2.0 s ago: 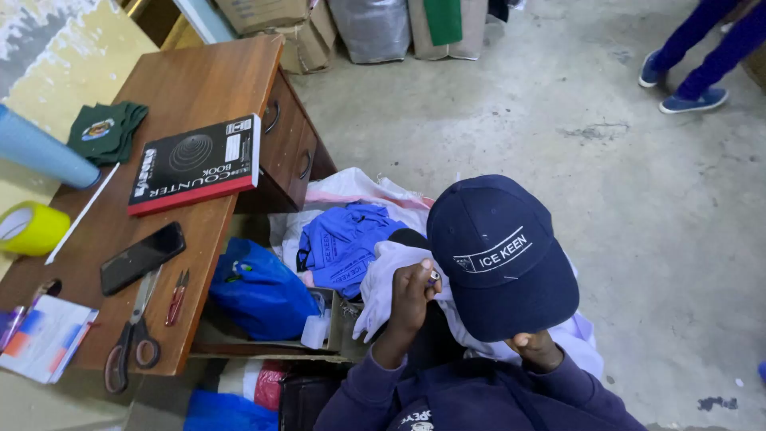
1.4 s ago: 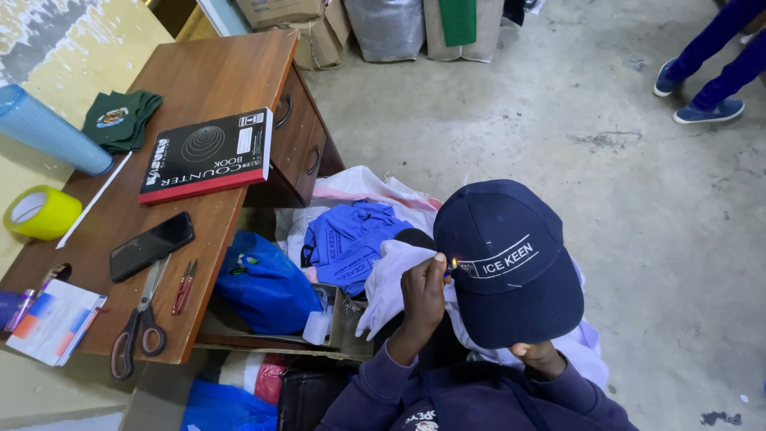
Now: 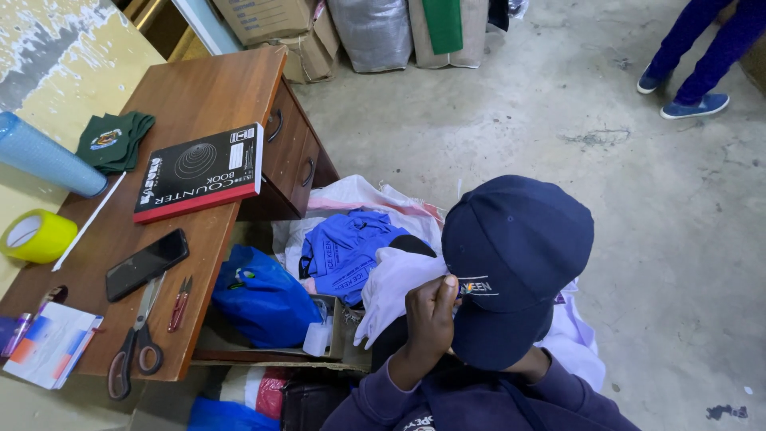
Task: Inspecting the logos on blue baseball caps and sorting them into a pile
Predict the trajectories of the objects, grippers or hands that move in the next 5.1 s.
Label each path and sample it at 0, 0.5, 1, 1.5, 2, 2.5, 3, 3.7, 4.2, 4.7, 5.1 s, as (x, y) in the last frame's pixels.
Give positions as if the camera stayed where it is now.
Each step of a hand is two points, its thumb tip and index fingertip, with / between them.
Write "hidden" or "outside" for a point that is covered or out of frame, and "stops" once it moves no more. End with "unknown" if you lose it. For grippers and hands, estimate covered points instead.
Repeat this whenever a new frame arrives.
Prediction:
navy ICE KEEN baseball cap: (515, 263) (516, 263) (498, 260) (484, 268) (423, 294) (311, 428) outside hidden hidden hidden hidden
navy ICE KEEN baseball cap: hidden hidden hidden hidden (507, 269) (507, 269) (507, 269) (504, 273) (512, 283) (509, 301) (514, 287)
small blue lighter: (456, 291) (456, 295) (459, 311) (436, 315) (330, 269) (280, 345) (153, 287) (194, 289) stops
red thread snips: (180, 304) (180, 304) (180, 304) (180, 304) (180, 304) (180, 304) (180, 304) hidden hidden hidden (483, 282)
left hand: (449, 277)/(456, 307) (451, 281)/(460, 307) (476, 345)/(471, 290) (441, 333)/(451, 317) (366, 288)/(347, 276) (292, 355)/(289, 356) (165, 285)/(160, 287) (301, 299)/(308, 296) (471, 254)/(474, 254) (446, 263)/(446, 282) (471, 296)/(447, 251)
right hand: (558, 393)/(533, 344) (551, 400)/(529, 349) (549, 407)/(528, 353) (526, 357)/(512, 314) (475, 358)/(464, 301) (490, 330)/(479, 314) (503, 341)/(495, 320) (540, 308)/(559, 293) (549, 299)/(547, 304) (582, 343)/(530, 313) (571, 335)/(542, 301)

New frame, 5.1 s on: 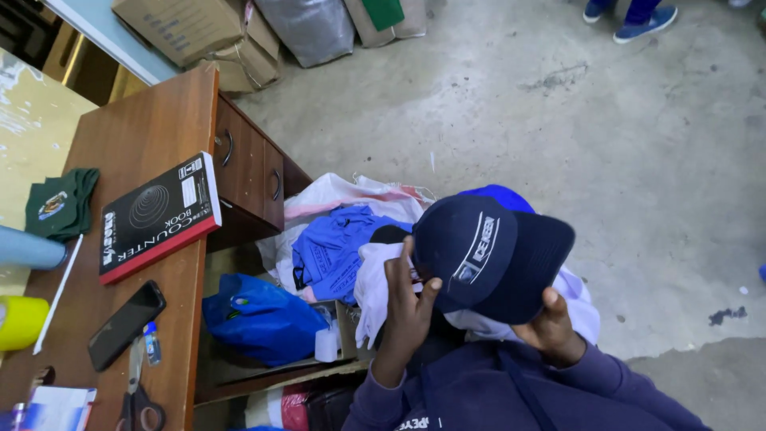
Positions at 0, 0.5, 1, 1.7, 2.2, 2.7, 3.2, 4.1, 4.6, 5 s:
red thread snips: (415, 279) (448, 287) (453, 287) (452, 282) (454, 287) (454, 285) (450, 283) (452, 286) stops
left hand: (436, 281)/(406, 241) (438, 296)/(438, 274) (438, 291)/(441, 273) (440, 288)/(444, 270) (441, 302)/(439, 277) stops

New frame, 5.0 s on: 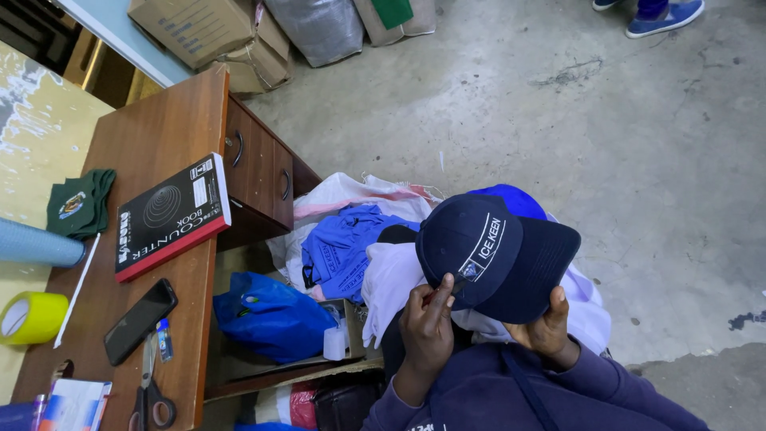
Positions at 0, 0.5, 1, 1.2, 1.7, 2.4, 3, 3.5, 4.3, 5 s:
navy ICE KEEN baseball cap: (494, 256) (493, 256) (493, 256) (492, 257) (493, 258) (491, 259) (491, 260) (484, 260) (453, 276) (447, 281)
red thread snips: (457, 285) (456, 285) (457, 284) (454, 286) (457, 285) (449, 288) (450, 287) (451, 288) (439, 296) (435, 306)
left hand: (447, 296)/(448, 276) (444, 295)/(446, 276) (448, 295)/(448, 275) (443, 292)/(448, 276) (448, 295)/(448, 274) (443, 290)/(444, 277) (440, 289)/(445, 275) (449, 317)/(452, 278) (438, 308)/(435, 283) (430, 315)/(435, 302)
right hand: (558, 290)/(514, 256) (560, 290)/(514, 258) (558, 289)/(512, 257) (558, 291)/(515, 259) (558, 292)/(515, 263) (559, 292)/(514, 261) (554, 295)/(511, 264) (541, 297)/(511, 271) (498, 307)/(481, 272) (494, 311)/(476, 269)

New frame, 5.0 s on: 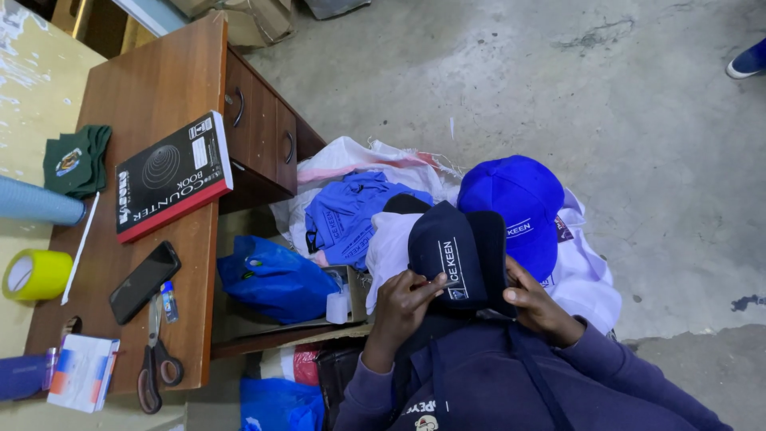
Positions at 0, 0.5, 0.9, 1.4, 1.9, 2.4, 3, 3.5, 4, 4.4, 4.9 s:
right hand: (506, 291)/(490, 246) (501, 303)/(482, 251) (497, 308)/(482, 252) (500, 284)/(481, 247) (499, 288)/(482, 247) (499, 290)/(479, 253) (503, 291)/(479, 255) (500, 298)/(479, 256) (494, 304)/(482, 254) stops

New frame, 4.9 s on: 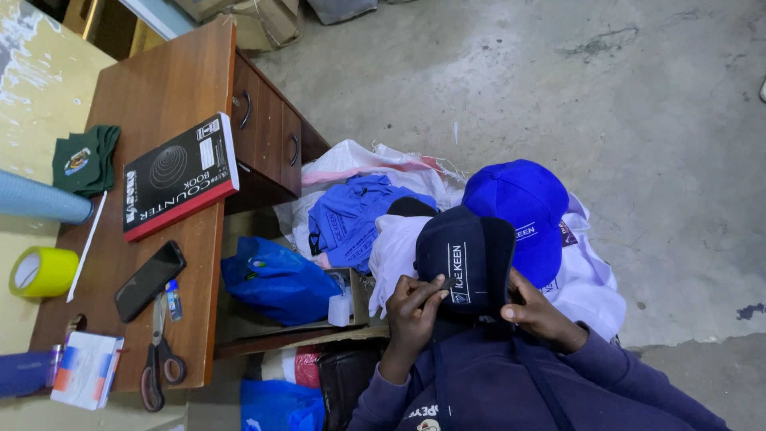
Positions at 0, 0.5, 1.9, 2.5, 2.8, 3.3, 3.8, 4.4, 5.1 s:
right hand: (502, 308)/(484, 262) (503, 312)/(488, 258) (499, 318)/(481, 263) (503, 319)/(485, 256) (500, 321)/(483, 257) (500, 334)/(480, 263) (505, 291)/(471, 262) (507, 306)/(483, 263) (495, 320)/(468, 265)

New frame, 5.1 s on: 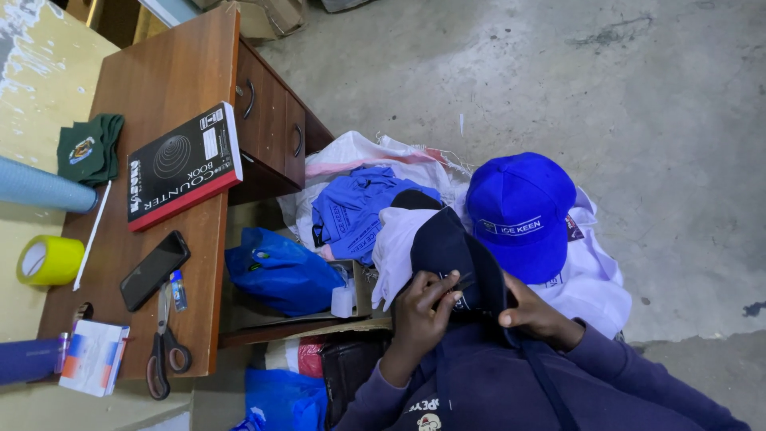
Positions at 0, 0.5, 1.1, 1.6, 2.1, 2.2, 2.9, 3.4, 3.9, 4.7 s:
navy ICE KEEN baseball cap: (458, 263) (462, 264) (463, 264) (461, 262) (462, 263) (462, 264) (466, 265) (464, 267) (463, 267) (476, 270)
left hand: (457, 292)/(457, 273) (444, 288)/(444, 273) (447, 297)/(445, 278) (449, 296)/(447, 278) (446, 291)/(444, 275) (446, 291)/(443, 275) (442, 292)/(441, 277) (443, 293)/(443, 277) (440, 292)/(442, 277) (361, 283)/(358, 271)
right hand: (500, 315)/(474, 259) (507, 309)/(485, 258) (510, 297)/(486, 258) (502, 302)/(483, 259) (508, 294)/(486, 262) (507, 296)/(485, 262) (514, 289)/(489, 255) (511, 299)/(491, 264) (512, 300)/(489, 260) (531, 314)/(510, 263)

